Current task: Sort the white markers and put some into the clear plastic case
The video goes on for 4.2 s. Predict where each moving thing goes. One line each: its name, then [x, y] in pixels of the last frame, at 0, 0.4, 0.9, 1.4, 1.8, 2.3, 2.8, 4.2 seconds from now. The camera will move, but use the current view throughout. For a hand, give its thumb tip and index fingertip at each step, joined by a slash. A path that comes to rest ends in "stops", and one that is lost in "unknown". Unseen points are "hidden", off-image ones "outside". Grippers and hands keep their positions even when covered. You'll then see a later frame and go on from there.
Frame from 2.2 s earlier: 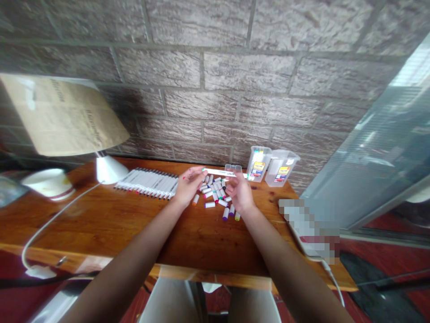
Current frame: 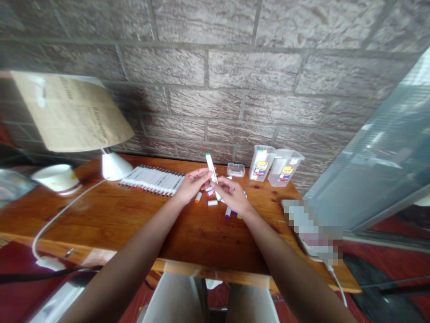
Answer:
white marker with green ends: [213, 176] [231, 164] [281, 127] [270, 150] hidden hidden hidden hidden
left hand: [213, 174]/[215, 173] [212, 170]/[213, 175] [207, 169]/[209, 177] [203, 169]/[207, 178] [204, 169]/[207, 179] [204, 170]/[205, 180] [213, 181]/[213, 184] [219, 195]/[218, 178]
right hand: [210, 186]/[209, 186] [228, 172]/[230, 168] [270, 131]/[277, 123] [269, 148]/[271, 145] [269, 149]/[268, 147] [248, 161]/[245, 159] [237, 180]/[233, 183] [228, 183]/[225, 182]

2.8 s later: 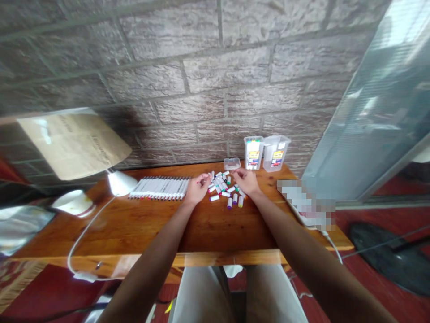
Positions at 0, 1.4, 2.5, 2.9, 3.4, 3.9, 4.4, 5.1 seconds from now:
left hand: [212, 177]/[213, 180] [221, 188]/[217, 174] [217, 183]/[216, 174] [219, 186]/[219, 179] [222, 190]/[222, 179] [227, 198]/[225, 179] [232, 208]/[230, 179] [229, 201]/[228, 178]
right hand: [234, 172]/[232, 176] [226, 177]/[224, 176] [229, 177]/[228, 174] [227, 181]/[227, 173] [227, 180]/[226, 174] [228, 175]/[228, 173] [230, 174]/[229, 173] [235, 172]/[237, 173]

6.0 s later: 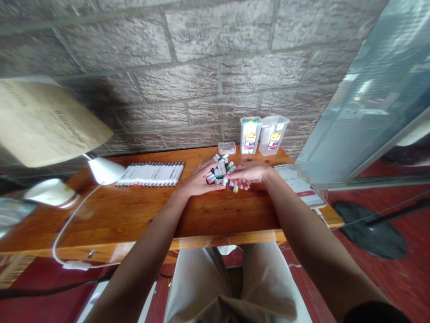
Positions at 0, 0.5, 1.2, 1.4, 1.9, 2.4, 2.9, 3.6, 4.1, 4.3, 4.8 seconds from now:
uncapped white marker: hidden hidden hidden hidden hidden hidden hidden [185, 169] [190, 167] [193, 166] [211, 169]
left hand: [223, 189]/[221, 164] [223, 191]/[222, 166] [221, 182]/[222, 165] [214, 168]/[213, 160] [215, 171]/[214, 165] [214, 171]/[214, 165] [203, 163]/[198, 160] [193, 166]/[195, 163] [195, 164]/[194, 163] [192, 155]/[190, 155] [211, 165]/[208, 160]
right hand: [222, 178]/[233, 186] [220, 173]/[232, 184] [215, 170]/[222, 179] [225, 152]/[228, 164] [222, 162]/[228, 172] [220, 164]/[227, 174] stops

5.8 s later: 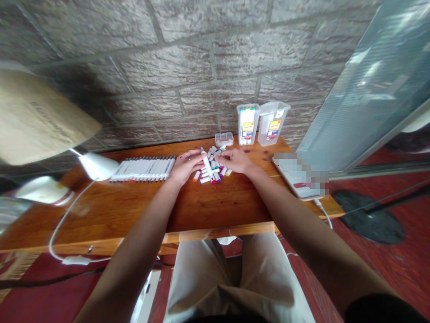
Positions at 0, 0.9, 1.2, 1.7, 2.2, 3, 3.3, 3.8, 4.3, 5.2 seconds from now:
uncapped white marker: [207, 164] [208, 164] [209, 164] [220, 153] [224, 149] [218, 154] [219, 154] [221, 154] [221, 157] [227, 155]
white cap with purple end: hidden hidden hidden [204, 181] [204, 181] [204, 181] [204, 181] [207, 191] [210, 203] [210, 203]
left hand: [207, 156]/[202, 152] [208, 157]/[203, 153] [208, 155]/[204, 153] [207, 164]/[207, 165] [210, 167]/[210, 163] [210, 168]/[208, 167] [210, 169]/[209, 167] [209, 164]/[210, 160] [209, 163]/[210, 160] [214, 168]/[211, 162]
right hand: [215, 158]/[222, 166] [206, 160]/[209, 165] [204, 163]/[206, 164] [219, 141]/[223, 153] [222, 139]/[225, 150] [219, 143]/[217, 151] [221, 145]/[218, 151] [220, 146]/[217, 151] [219, 145]/[218, 152] [218, 138]/[224, 152]

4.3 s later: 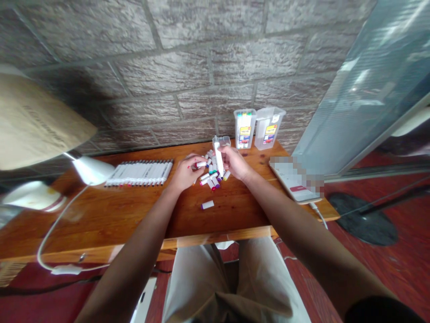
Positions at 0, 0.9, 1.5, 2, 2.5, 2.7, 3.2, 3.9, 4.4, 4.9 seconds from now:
uncapped white marker: [219, 159] [225, 157] [225, 150] [220, 152] [230, 143] [224, 147] [219, 151] [230, 141] [224, 161] [235, 150]
white marker cap: [201, 164] [205, 165] [204, 163] [204, 162] [203, 159] [203, 157] [202, 159] stops
right hand: [217, 147]/[216, 154] [216, 140]/[223, 154] [223, 137]/[223, 151] [214, 146]/[215, 156] [229, 137]/[226, 140] [223, 144]/[219, 148] [216, 145]/[215, 151] [233, 129]/[229, 143] [215, 143]/[211, 156] [229, 136]/[231, 136]

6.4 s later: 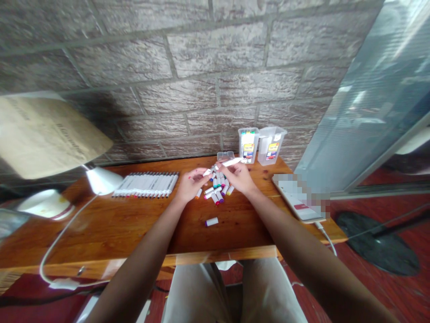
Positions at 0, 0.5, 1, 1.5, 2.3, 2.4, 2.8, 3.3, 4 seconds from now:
uncapped white marker: [228, 163] [228, 163] [226, 165] [234, 160] [234, 160] [237, 158] stops
right hand: [219, 164]/[218, 169] [217, 166]/[215, 168] [214, 166]/[215, 172] [222, 160]/[220, 165] [224, 158]/[221, 158] [225, 158]/[223, 162] [223, 159]/[222, 165] [227, 154]/[226, 164] [229, 152]/[227, 164]

